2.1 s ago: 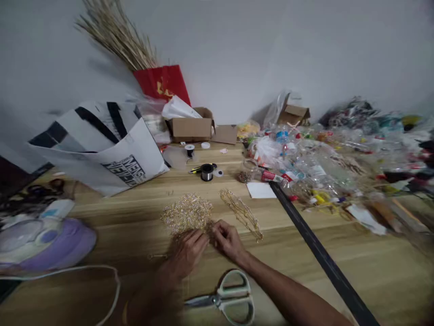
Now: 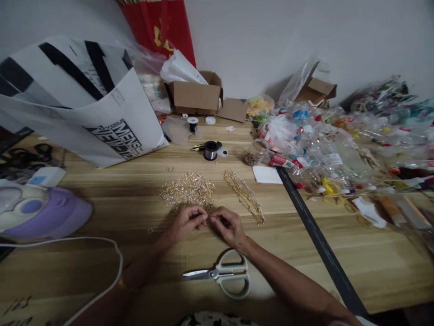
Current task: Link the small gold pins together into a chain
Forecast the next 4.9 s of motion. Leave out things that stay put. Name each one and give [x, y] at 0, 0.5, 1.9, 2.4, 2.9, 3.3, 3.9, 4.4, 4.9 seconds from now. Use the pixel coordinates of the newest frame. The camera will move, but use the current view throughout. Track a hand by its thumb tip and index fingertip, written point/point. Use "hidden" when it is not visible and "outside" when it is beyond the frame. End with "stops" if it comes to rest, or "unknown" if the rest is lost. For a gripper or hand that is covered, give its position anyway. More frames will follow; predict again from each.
left hand: [210, 217]/[206, 221] [211, 220]/[206, 224] [207, 222]/[210, 225] [211, 223]/[212, 228] [210, 227]/[217, 224] [210, 224]/[214, 225] [208, 217]/[209, 219] [209, 218]/[207, 217] [210, 219]/[208, 218]

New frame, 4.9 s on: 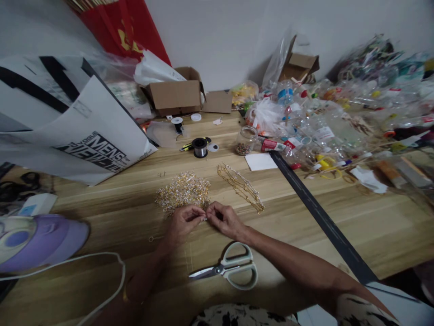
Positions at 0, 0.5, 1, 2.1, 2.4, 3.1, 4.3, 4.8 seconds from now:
left hand: [206, 217]/[204, 216] [207, 218]/[204, 217] [206, 218]/[204, 216] [204, 215]/[203, 216] [206, 217]/[204, 218] [206, 219]/[207, 221] [208, 215]/[210, 219] [209, 217]/[211, 223]
right hand: [208, 216]/[208, 218] [208, 216]/[208, 219] [208, 216]/[208, 219] [207, 219]/[206, 219] [206, 220]/[205, 215] [207, 219]/[207, 221] [211, 207]/[213, 214] [212, 207]/[213, 214]

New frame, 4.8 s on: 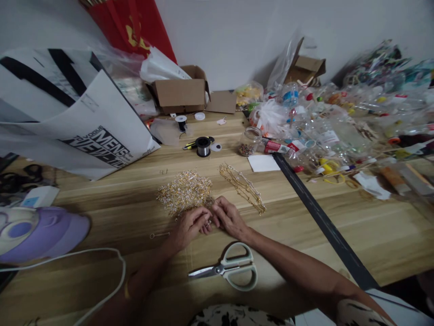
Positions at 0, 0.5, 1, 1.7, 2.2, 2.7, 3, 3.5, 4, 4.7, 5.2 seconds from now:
left hand: [211, 216]/[213, 222] [212, 218]/[212, 225] [210, 215]/[208, 222] [214, 218]/[211, 222] [212, 219]/[207, 223] [206, 215]/[203, 218] [206, 217]/[202, 220] [207, 219]/[204, 222] [208, 221]/[205, 225] [207, 216]/[204, 222] [206, 214]/[204, 222]
right hand: [215, 207]/[215, 213] [212, 210]/[212, 215] [210, 213]/[211, 215] [212, 209]/[213, 220] [212, 210]/[212, 217] [209, 215]/[209, 218] [210, 213]/[211, 216] [210, 218]/[207, 218] [208, 221]/[205, 219] [211, 215]/[205, 212] [209, 219]/[207, 220]

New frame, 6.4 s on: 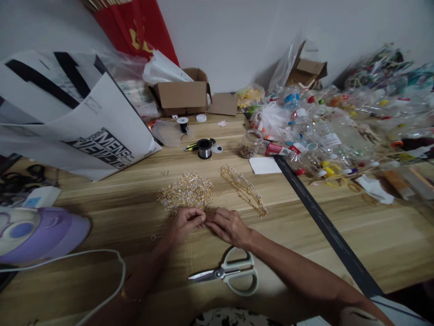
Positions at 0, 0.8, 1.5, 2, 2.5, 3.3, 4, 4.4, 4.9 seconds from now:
right hand: [209, 226]/[207, 224] [212, 219]/[209, 222] [211, 219]/[209, 222] [211, 219]/[209, 222] [210, 220]/[208, 222] [210, 221]/[209, 222] [210, 219]/[210, 221] [210, 218]/[210, 221] [212, 215]/[211, 218]

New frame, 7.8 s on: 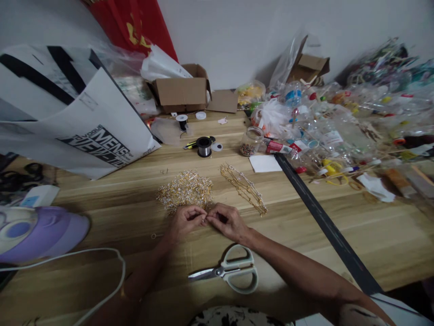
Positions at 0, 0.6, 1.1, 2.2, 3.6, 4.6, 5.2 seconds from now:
right hand: [207, 219]/[208, 221] [210, 213]/[212, 216] [210, 212]/[213, 216] [209, 210]/[212, 215] [208, 214]/[210, 216] stops

